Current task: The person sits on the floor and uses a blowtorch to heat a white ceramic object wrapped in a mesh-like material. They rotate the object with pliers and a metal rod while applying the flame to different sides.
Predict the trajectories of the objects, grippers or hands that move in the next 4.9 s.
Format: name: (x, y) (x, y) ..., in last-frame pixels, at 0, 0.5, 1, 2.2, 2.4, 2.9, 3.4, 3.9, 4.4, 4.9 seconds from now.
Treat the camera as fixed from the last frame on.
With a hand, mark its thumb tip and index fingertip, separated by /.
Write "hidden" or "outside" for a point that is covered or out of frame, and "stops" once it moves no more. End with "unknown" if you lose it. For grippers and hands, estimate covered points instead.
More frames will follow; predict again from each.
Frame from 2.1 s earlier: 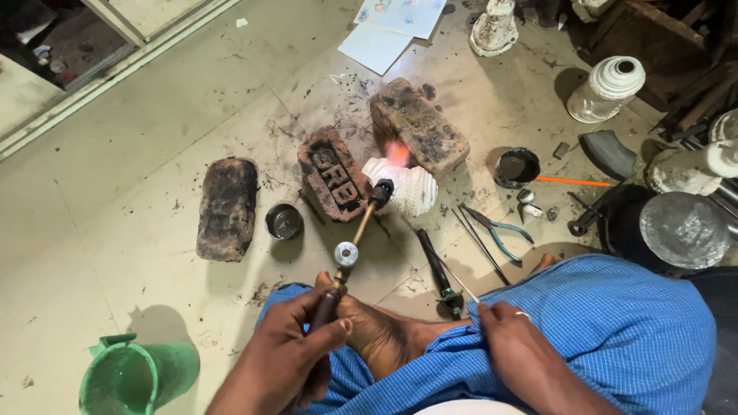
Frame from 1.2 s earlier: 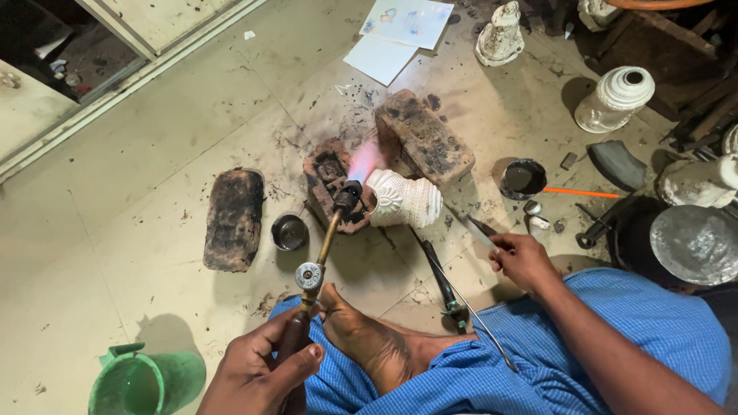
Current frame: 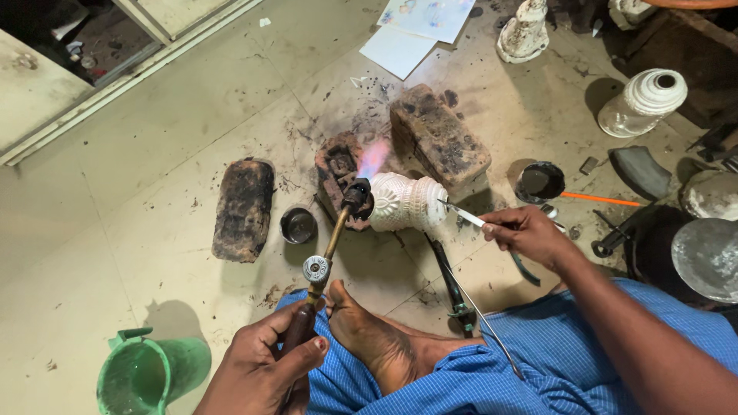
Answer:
brass blowtorch with brown handle: (316, 270) (305, 267) (288, 265) (309, 245) (306, 244) (304, 246) (282, 247) (247, 251) (224, 264) (229, 261)
white patterned ceramic piece: (408, 203) (398, 214) (401, 216) (403, 176) (404, 177) (401, 181) (401, 181) (389, 183) (401, 190) (405, 178)
long metal tweezers: (470, 218) (449, 227) (444, 229) (434, 229) (436, 233) (457, 229) (458, 183) (383, 165) (397, 159) (409, 154)
left hand: (326, 344)/(325, 308) (318, 344)/(317, 308) (302, 337)/(306, 306) (320, 308)/(330, 291) (320, 305)/(325, 299) (317, 309)/(321, 293) (306, 310)/(310, 297) (271, 312)/(279, 303) (249, 318)/(259, 295) (254, 315)/(265, 297)
right hand: (485, 231)/(476, 223) (468, 236)/(458, 234) (464, 243)/(458, 240) (437, 225)/(433, 229) (440, 227)/(437, 232) (473, 242)/(466, 246) (486, 201)/(478, 184) (410, 170)/(420, 165) (394, 154)/(401, 154) (430, 126)/(433, 134)

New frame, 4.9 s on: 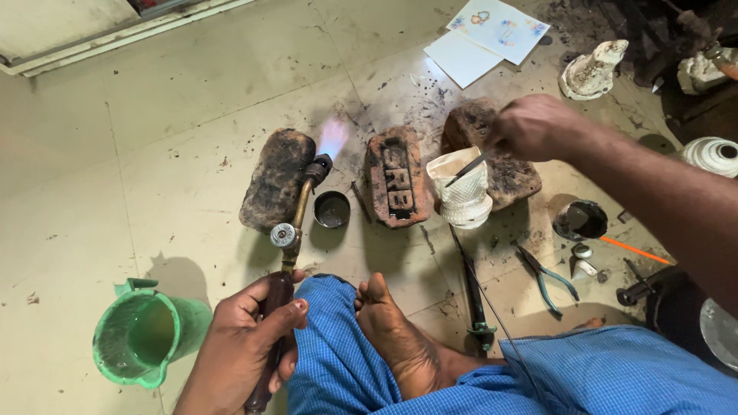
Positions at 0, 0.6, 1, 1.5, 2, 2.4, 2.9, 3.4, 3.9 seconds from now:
brass blowtorch with brown handle: (284, 236) (306, 238) (334, 237) (426, 308) (410, 317) (419, 326) stops
long thin metal rod: (494, 314) (494, 314) (494, 314) (494, 314) (499, 297) (540, 308) (519, 283) stops
long metal tweezers: (473, 165) (478, 152) (508, 102) (544, 267) (554, 284) stops
left hand: (305, 299)/(310, 281) (326, 302)/(327, 281) (353, 305)/(351, 286) (416, 363)/(412, 329) (409, 366)/(410, 339) (417, 374)/(415, 347) stops
right hand: (495, 141)/(493, 150) (503, 125)/(490, 135) (536, 121)/(527, 114) (549, 294)/(546, 265) (517, 342)/(515, 327) (558, 375)/(560, 354) (538, 348)/(538, 332) (536, 346)/(533, 333) (533, 340)/(535, 327)

